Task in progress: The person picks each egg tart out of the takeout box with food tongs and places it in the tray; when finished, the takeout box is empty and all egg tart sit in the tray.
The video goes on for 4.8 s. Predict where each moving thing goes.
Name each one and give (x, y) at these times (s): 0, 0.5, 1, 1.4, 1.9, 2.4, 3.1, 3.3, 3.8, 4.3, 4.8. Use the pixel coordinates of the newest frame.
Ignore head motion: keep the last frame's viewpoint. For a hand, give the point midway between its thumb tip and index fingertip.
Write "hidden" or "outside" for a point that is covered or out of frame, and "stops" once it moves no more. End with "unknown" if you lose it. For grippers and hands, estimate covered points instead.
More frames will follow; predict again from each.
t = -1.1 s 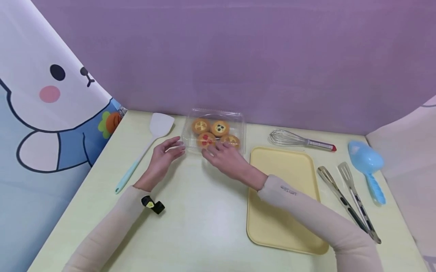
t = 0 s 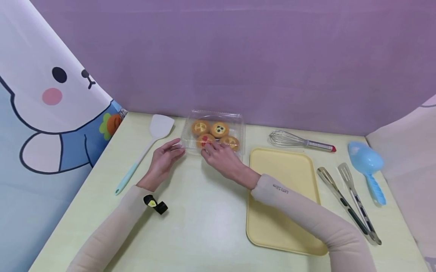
clear plastic takeout box: (213, 134) (212, 135) (212, 135) (213, 135) (212, 135) (213, 137) (210, 148) (209, 155) (209, 166) (209, 168) (210, 170)
egg tart with red topping: (206, 141) (206, 141) (206, 141) (206, 141) (206, 143) (206, 146) (203, 161) (202, 170) (198, 186) stops
egg tart with yellow topping: (200, 128) (200, 128) (200, 128) (200, 128) (199, 129) (199, 132) (197, 145) (196, 152) (193, 166) stops
egg tart with blueberries: (219, 129) (219, 129) (219, 129) (219, 129) (219, 130) (218, 132) (217, 146) (217, 155) (215, 169) stops
egg tart with orange wedges: (230, 144) (230, 144) (230, 144) (229, 144) (228, 145) (229, 147) (228, 163) (228, 173) (226, 190) stops
left hand: (179, 144) (179, 144) (179, 145) (177, 140) (180, 129) (182, 133) (178, 147) (176, 154) (174, 167) stops
right hand: (208, 150) (208, 150) (207, 145) (214, 139) (235, 134) (241, 135) (246, 128) (247, 126) (246, 123) (245, 130) (245, 137)

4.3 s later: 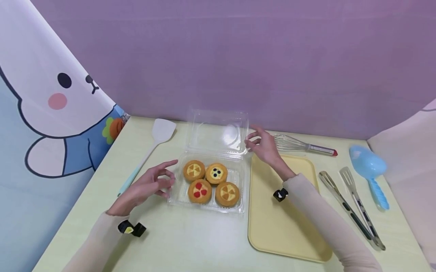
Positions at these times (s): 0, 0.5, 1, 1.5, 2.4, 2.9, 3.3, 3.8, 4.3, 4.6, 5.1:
metal food tongs: (353, 208) (353, 208) (353, 208) (353, 208) (353, 208) (353, 208) (350, 203) (349, 203) (345, 192) (328, 181) (291, 171)
right hand: (247, 133) (246, 141) (252, 144) (284, 158) (355, 196) (347, 193) (344, 189) (344, 188) (338, 179) (318, 174) (275, 169)

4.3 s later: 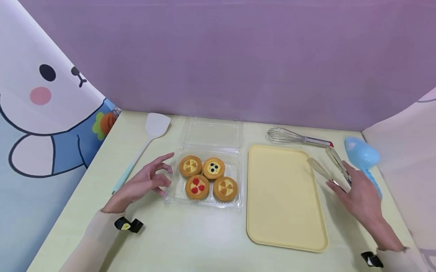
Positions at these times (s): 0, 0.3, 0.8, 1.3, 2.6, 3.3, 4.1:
metal food tongs: (343, 185) (327, 175) (291, 166) (253, 162) (210, 163) stops
right hand: (335, 172) (316, 168) (273, 163) (238, 164) (201, 170) stops

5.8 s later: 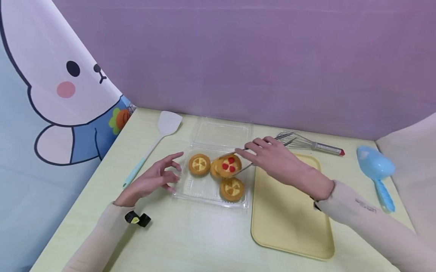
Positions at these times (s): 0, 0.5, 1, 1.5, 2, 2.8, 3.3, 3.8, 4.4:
metal food tongs: (256, 153) (298, 143) (321, 153) (308, 156) (305, 153) (304, 154) (304, 154) (304, 155) (279, 156)
egg tart with red topping: (228, 165) (261, 150) (282, 157) (275, 162) (272, 160) stops
right hand: (248, 154) (278, 147) (300, 155) (291, 158) (289, 157) (287, 156) (287, 157) (286, 157) (263, 157)

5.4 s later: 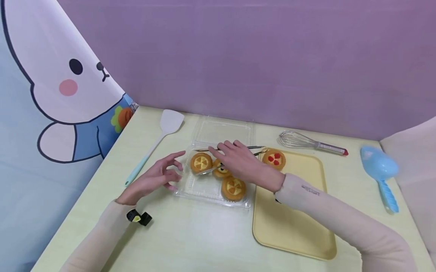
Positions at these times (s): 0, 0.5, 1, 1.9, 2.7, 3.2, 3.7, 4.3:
metal food tongs: (231, 156) (230, 160) (229, 165) (228, 168) (231, 168) (243, 165) (274, 158) (325, 162)
egg tart with yellow topping: (202, 163) (202, 167) (201, 178) (201, 181) (203, 179) (213, 175) (238, 162) (286, 157)
right hand: (214, 158) (214, 160) (214, 167) (215, 171) (219, 170) (231, 166) (254, 160) (305, 161)

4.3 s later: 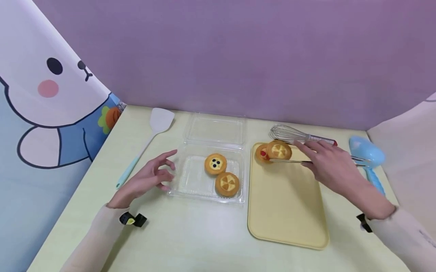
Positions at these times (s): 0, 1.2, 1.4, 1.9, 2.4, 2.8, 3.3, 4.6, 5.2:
metal food tongs: (317, 155) (341, 168) (341, 169) (341, 169) (339, 169) (333, 166) (309, 157) (247, 155) (238, 158)
egg tart with yellow topping: (279, 151) (302, 159) stops
egg tart with blueberries: (215, 164) (215, 164) (215, 164) (215, 164) (215, 164) (215, 164) (215, 164) (209, 163) (203, 168)
right hand: (298, 154) (320, 164) (320, 165) (320, 164) (319, 164) (311, 162) (291, 153) (231, 157) (221, 161)

